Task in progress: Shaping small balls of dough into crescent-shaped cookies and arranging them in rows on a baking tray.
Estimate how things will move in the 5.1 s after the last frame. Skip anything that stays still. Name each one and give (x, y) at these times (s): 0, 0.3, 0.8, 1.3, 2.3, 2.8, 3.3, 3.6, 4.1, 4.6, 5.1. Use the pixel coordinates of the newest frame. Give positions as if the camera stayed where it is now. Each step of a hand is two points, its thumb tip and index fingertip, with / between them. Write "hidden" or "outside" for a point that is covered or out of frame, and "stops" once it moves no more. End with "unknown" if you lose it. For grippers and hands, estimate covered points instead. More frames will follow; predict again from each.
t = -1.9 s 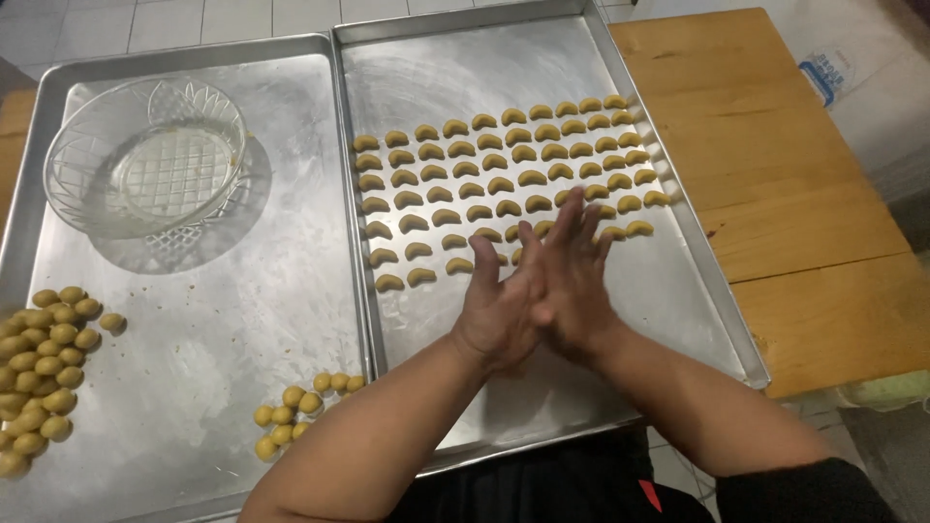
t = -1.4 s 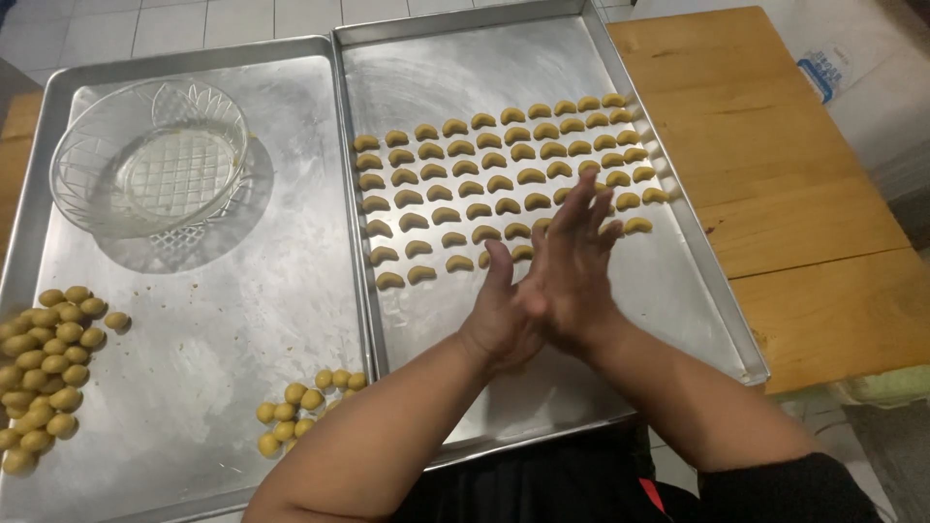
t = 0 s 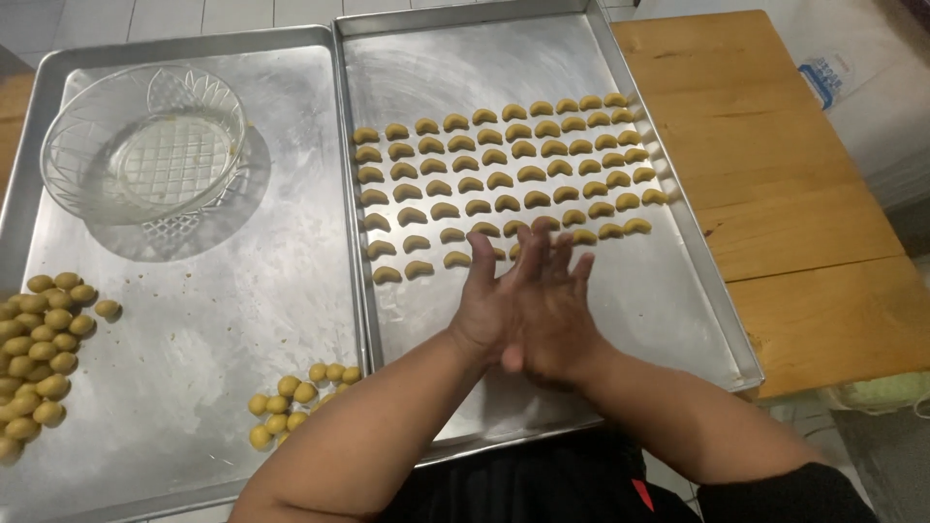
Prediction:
yellow dough piece shaped into a crescent: hidden hidden hidden hidden hidden (515, 320) (523, 307) (519, 302) (545, 316) (569, 328) (659, 230)
left hand: (478, 238)/(558, 238) (472, 228)/(586, 212) (475, 238)/(560, 228) (468, 234)/(552, 197) (503, 273)/(549, 211) (475, 258)/(545, 207) (452, 235)/(555, 213) (445, 243)/(525, 223) (552, 258)/(552, 232) (569, 277)/(544, 259) (623, 319)/(607, 290)
right hand: (492, 369)/(530, 239) (492, 385)/(519, 245) (510, 367)/(527, 241) (529, 313)/(527, 219) (548, 281)/(574, 189) (509, 358)/(532, 228) (556, 295)/(550, 193) (515, 336)/(519, 284) (550, 315)/(540, 303) (568, 325)/(561, 314) (663, 233)/(662, 219)

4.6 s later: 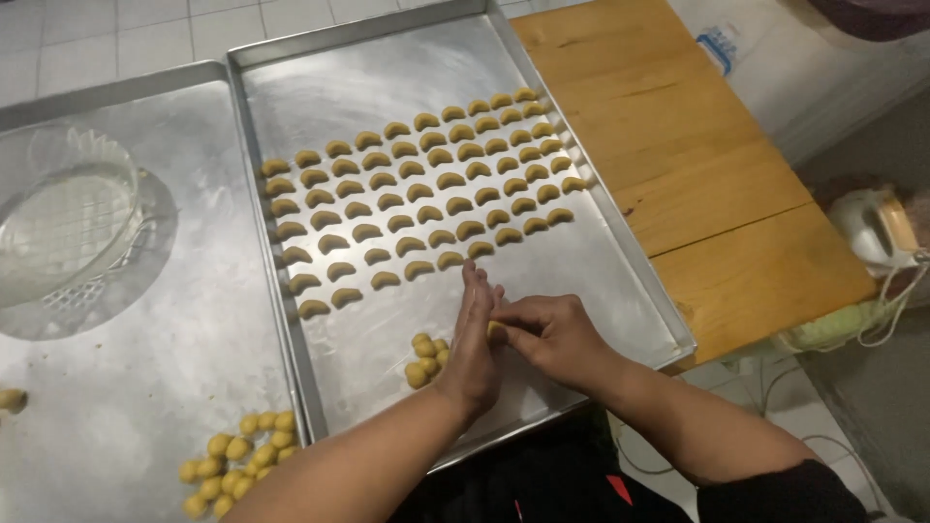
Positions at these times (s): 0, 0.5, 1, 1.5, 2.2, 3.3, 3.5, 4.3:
yellow dough piece shaped into a crescent: (496, 331) (583, 215) (581, 207) stops
left hand: (479, 282)/(465, 264) (548, 312)/(537, 284) (544, 306)/(533, 288) (450, 249)/(472, 245) (387, 246)/(410, 240) (337, 262)/(414, 252) (389, 271)/(444, 262) (373, 285)/(456, 274)
right hand: (495, 328)/(485, 318) (588, 216)/(585, 203) (589, 196)/(597, 213) (544, 262)/(538, 242) (431, 357)/(429, 339) (403, 344)/(432, 249) (404, 443)/(410, 289) (408, 464)/(395, 316)

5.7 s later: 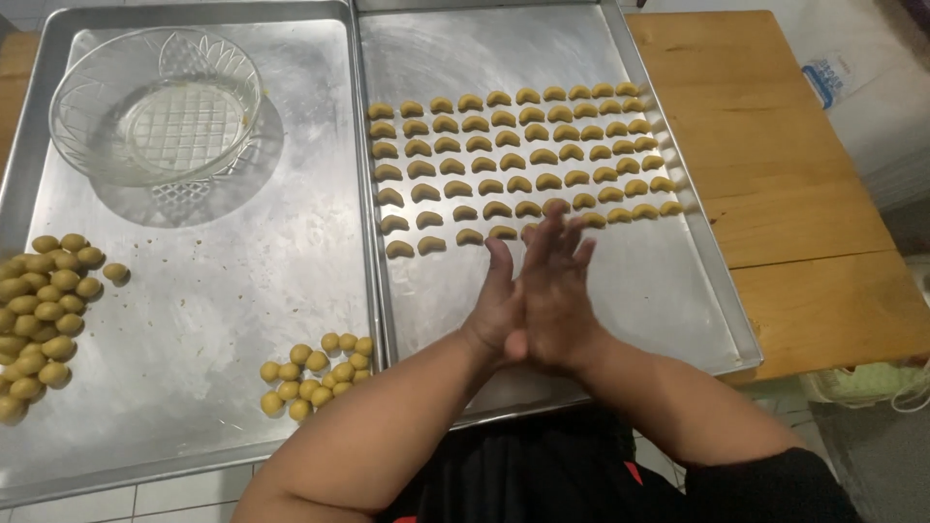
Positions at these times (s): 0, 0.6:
left hand: (490, 311)/(555, 212) (458, 225)/(557, 227)
right hand: (521, 344)/(557, 216) (600, 277)/(554, 192)

